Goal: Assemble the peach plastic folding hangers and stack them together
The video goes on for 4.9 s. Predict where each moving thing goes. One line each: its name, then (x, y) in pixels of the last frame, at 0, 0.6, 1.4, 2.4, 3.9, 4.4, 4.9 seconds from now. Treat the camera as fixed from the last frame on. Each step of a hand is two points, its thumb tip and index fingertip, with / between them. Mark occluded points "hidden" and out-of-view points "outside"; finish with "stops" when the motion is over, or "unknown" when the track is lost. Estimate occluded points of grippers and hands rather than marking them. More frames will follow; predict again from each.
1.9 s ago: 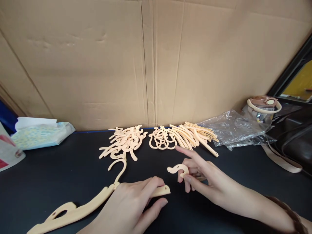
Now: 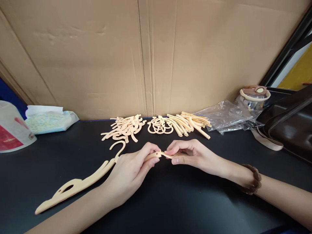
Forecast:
peach folding hanger: (113, 162) (116, 161) (136, 160) (171, 168) hidden hidden (103, 157)
peach notched hanger end piece: (171, 157) (172, 162) (189, 156) (184, 139) hidden hidden hidden
left hand: (156, 155)/(157, 156) (159, 161)/(162, 161) (158, 166)/(164, 164) (161, 193)/(165, 151) unknown
right hand: (170, 162)/(168, 159) (172, 169)/(169, 170) (185, 136)/(177, 139) (188, 138)/(186, 150) (176, 154)/(173, 155) (187, 132)/(186, 124) (195, 127)/(199, 125)

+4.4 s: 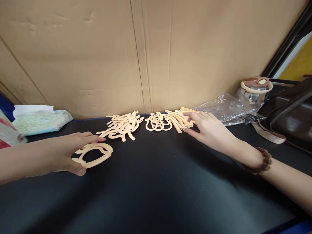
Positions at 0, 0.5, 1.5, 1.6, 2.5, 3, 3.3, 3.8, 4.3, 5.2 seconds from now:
peach curved hanger arm: (198, 123) (199, 121) (175, 151) (175, 151) (175, 151) (175, 151) (177, 159) (169, 187) stops
peach curved hanger arm: hidden hidden hidden hidden (186, 110) (173, 140) (168, 145) (155, 166) (144, 170) (144, 170)
peach notched hanger end piece: hidden hidden hidden hidden hidden (118, 119) (127, 125) (148, 155) (149, 153) (162, 161)
peach notched hanger end piece: hidden hidden hidden hidden (120, 124) (117, 135) (127, 144) (155, 174) (155, 179) (169, 179)
peach hanger hook: hidden hidden hidden hidden hidden hidden hidden hidden (161, 125) (174, 153)
right hand: (186, 128)/(185, 120) (195, 122)/(199, 120) (181, 134)/(179, 133) (186, 125)/(185, 123) (192, 116)/(197, 120) (186, 147)/(190, 146) (181, 159)/(179, 152) (174, 167)/(170, 161) (161, 130)/(163, 130) (179, 160)/(183, 164)

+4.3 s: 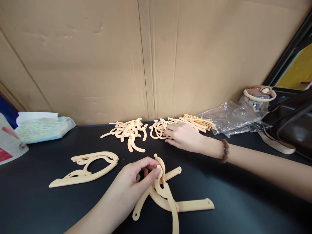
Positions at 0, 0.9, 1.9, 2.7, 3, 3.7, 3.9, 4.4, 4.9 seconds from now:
peach curved hanger arm: (152, 187) (152, 187) (152, 187) (152, 187) (152, 187) (152, 187) (159, 183) (163, 186) (164, 187)
peach notched hanger end piece: (161, 168) (175, 177) stops
peach notched hanger end piece: (168, 197) (184, 198) stops
peach hanger hook: (167, 133) (183, 165) (180, 168) (181, 170) (183, 173) (196, 164) (197, 166) (204, 169) (199, 148)
left hand: (164, 167)/(164, 177) (137, 143)/(146, 139) (111, 123)/(119, 125) (145, 135)/(146, 126) (151, 139)/(151, 125) (160, 166)/(167, 162) (163, 166)/(169, 162) (166, 168)/(170, 166) (163, 175)/(165, 172)
right hand: (167, 139)/(169, 138) (189, 173)/(193, 178) (188, 179)/(188, 182) (188, 181)/(192, 184) (187, 181)/(195, 183) (196, 167)/(198, 172) (196, 171)/(193, 167) (201, 161)/(202, 157) (207, 150)/(206, 154)

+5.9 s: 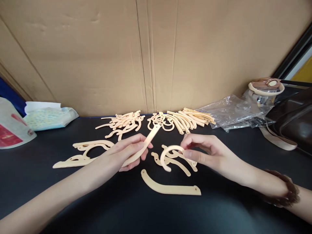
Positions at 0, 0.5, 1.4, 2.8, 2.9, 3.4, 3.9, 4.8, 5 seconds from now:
peach curved hanger arm: (168, 189) (168, 189) (168, 189) (168, 189) (168, 189) (168, 189) (168, 189) (168, 189) (169, 228)
peach curved hanger arm: (145, 145) (146, 137) (152, 135) (158, 155) (159, 156) (152, 148) (143, 166) (139, 166) (149, 191)
peach hanger hook: (172, 152) (187, 129) (187, 129) (184, 133) (183, 133) (183, 133) (181, 139) (187, 158) (189, 147)
left hand: (147, 143)/(151, 150) (150, 140)/(151, 139) (148, 139)/(152, 129) (155, 158)/(165, 155) (158, 159)/(167, 157) (151, 150)/(161, 147) (164, 170)/(155, 180) (170, 185)/(162, 189) (165, 219)/(161, 217)
right hand: (181, 152)/(184, 157) (186, 138)/(189, 139) (186, 135)/(192, 140) (183, 137)/(189, 141) (182, 139)/(188, 142) (180, 140)/(186, 142) (178, 148)/(182, 147) (180, 161)/(188, 161) (184, 148)/(190, 149)

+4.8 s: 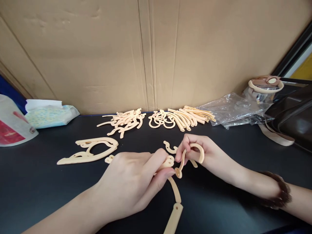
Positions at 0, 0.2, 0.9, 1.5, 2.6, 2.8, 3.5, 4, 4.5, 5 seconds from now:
peach curved hanger arm: (172, 222) (173, 219) (166, 178) (166, 178) (166, 178) (166, 178) (166, 178) (166, 178) (155, 181) (173, 145)
peach curved hanger arm: (144, 161) (153, 185) (139, 161) (143, 168) (137, 171) (135, 170) (133, 166) (138, 156) (132, 159) (129, 162)
peach hanger hook: (189, 153) (191, 143) (183, 144) (182, 150) (184, 163) (184, 164) (185, 168) (155, 121) (145, 118) (149, 122)
left hand: (174, 178)/(166, 182) (169, 211)/(166, 209) (161, 158)/(154, 172) (177, 177)/(153, 186) (166, 181)/(155, 191) (165, 179)/(154, 186) (162, 172)/(153, 176) (155, 137)/(156, 144) (152, 132)/(152, 138) (154, 137)/(151, 134)
right hand: (182, 156)/(190, 156) (186, 143)/(192, 144) (179, 141)/(174, 140) (179, 146)/(172, 146) (175, 179)/(188, 176) (175, 177)/(186, 178) (176, 171)/(190, 178) (181, 147)/(178, 139) (178, 170)/(175, 169) (197, 131)/(191, 129)

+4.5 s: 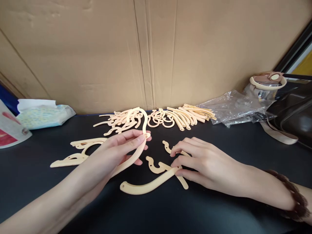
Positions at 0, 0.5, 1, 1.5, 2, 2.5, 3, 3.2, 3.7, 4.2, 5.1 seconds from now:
peach curved hanger arm: (152, 185) (171, 147) (212, 134) (188, 151) (172, 167) (176, 151) (173, 153) (175, 154) (175, 158) (174, 159) (188, 134)
peach curved hanger arm: (128, 162) (125, 165) (131, 174) (138, 178) (133, 178) (135, 175) (132, 172) (134, 172) (134, 177) (136, 176) (145, 142)
peach hanger hook: (141, 118) (146, 122) (150, 124) (159, 133) (148, 132) (146, 132) (141, 128) (146, 130) (154, 138) (155, 138) (168, 104)
left hand: (149, 133)/(150, 139) (151, 139)/(149, 134) (156, 142)/(157, 136) (165, 149)/(165, 157) (162, 146)/(160, 151) (161, 145)/(158, 152) (157, 142)/(153, 149) (159, 145)/(155, 154) (162, 159)/(167, 164) (164, 163)/(165, 169) (152, 142)/(156, 133)
right hand: (177, 172)/(174, 171) (196, 131)/(191, 129) (210, 132)/(204, 123) (185, 157)/(173, 147) (192, 190)/(175, 208) (190, 158)/(177, 164) (179, 157)/(169, 153) (178, 156)/(167, 151) (180, 158)/(169, 155) (183, 158)/(170, 155) (188, 135)/(182, 130)

